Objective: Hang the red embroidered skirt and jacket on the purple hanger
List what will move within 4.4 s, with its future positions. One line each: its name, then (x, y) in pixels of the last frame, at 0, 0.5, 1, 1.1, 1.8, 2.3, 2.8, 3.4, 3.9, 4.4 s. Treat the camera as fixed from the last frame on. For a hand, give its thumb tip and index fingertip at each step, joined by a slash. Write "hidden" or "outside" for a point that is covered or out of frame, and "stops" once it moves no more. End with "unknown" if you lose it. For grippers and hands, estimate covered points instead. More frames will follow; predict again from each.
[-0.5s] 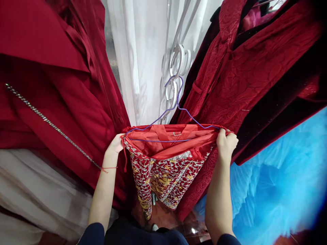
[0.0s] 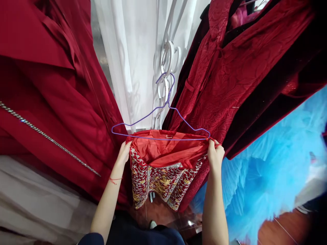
red embroidered skirt: (166, 169) (164, 177) (158, 180) (156, 181) (153, 172) (138, 180) outside outside outside outside
left hand: (133, 140)/(134, 140) (131, 160)/(132, 156) (133, 164)/(128, 160) (132, 164)/(127, 162) (153, 173)/(152, 166) (126, 188)/(129, 177) outside unknown
right hand: (210, 140)/(206, 143) (191, 152)/(193, 159) (186, 171)/(184, 158) (184, 175)/(183, 160) (152, 163)/(149, 166) (132, 207)/(127, 171) outside outside outside unknown

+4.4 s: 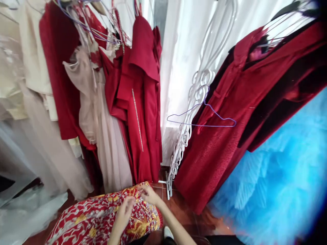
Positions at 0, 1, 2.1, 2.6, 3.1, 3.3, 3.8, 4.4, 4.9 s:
red embroidered skirt: (110, 214) (110, 214) (110, 214) (119, 215) (102, 230) (92, 235) (98, 215) (121, 188) (118, 190)
left hand: (132, 204)/(134, 203) (172, 116)/(170, 115) (167, 141)/(165, 142) unknown

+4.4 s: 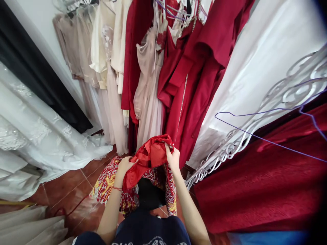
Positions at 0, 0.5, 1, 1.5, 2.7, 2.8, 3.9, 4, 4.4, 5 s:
red embroidered skirt: (151, 160) (148, 161) (167, 169) (207, 183) (285, 148) (287, 145) outside (276, 156) outside outside
purple wire hanger: (289, 128) (289, 128) (289, 128) (289, 128) (289, 128) (289, 128) (299, 126) (300, 126) (273, 129) (274, 131)
left hand: (138, 161)/(135, 160) (123, 152)/(124, 153) (139, 152)/(140, 150) (170, 146)/(169, 147) (228, 118)/(221, 120) (227, 116)/(221, 119) (240, 115)/(227, 120) unknown
right hand: (166, 143)/(166, 151) (161, 144)/(165, 141) (200, 150)/(202, 148) (211, 160)/(229, 160) outside outside outside outside outside outside

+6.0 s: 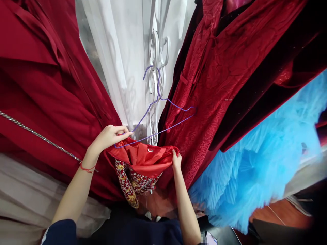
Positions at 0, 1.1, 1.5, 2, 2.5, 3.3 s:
red embroidered skirt: (142, 170) (160, 153) (173, 160) (178, 151) (165, 156) (164, 155)
purple wire hanger: (156, 117) (156, 118) (158, 118) (160, 118) (153, 120) (148, 117)
left hand: (131, 134)/(125, 138) (122, 129)/(122, 129) (126, 134)/(126, 132) (129, 138)/(130, 136) (122, 131)/(121, 131) (139, 156)/(140, 160)
right hand: (174, 148)/(172, 151) (200, 116)/(202, 124) (203, 108)/(203, 113) (209, 95)/(211, 101) (171, 111)/(171, 110) (170, 109)/(173, 113)

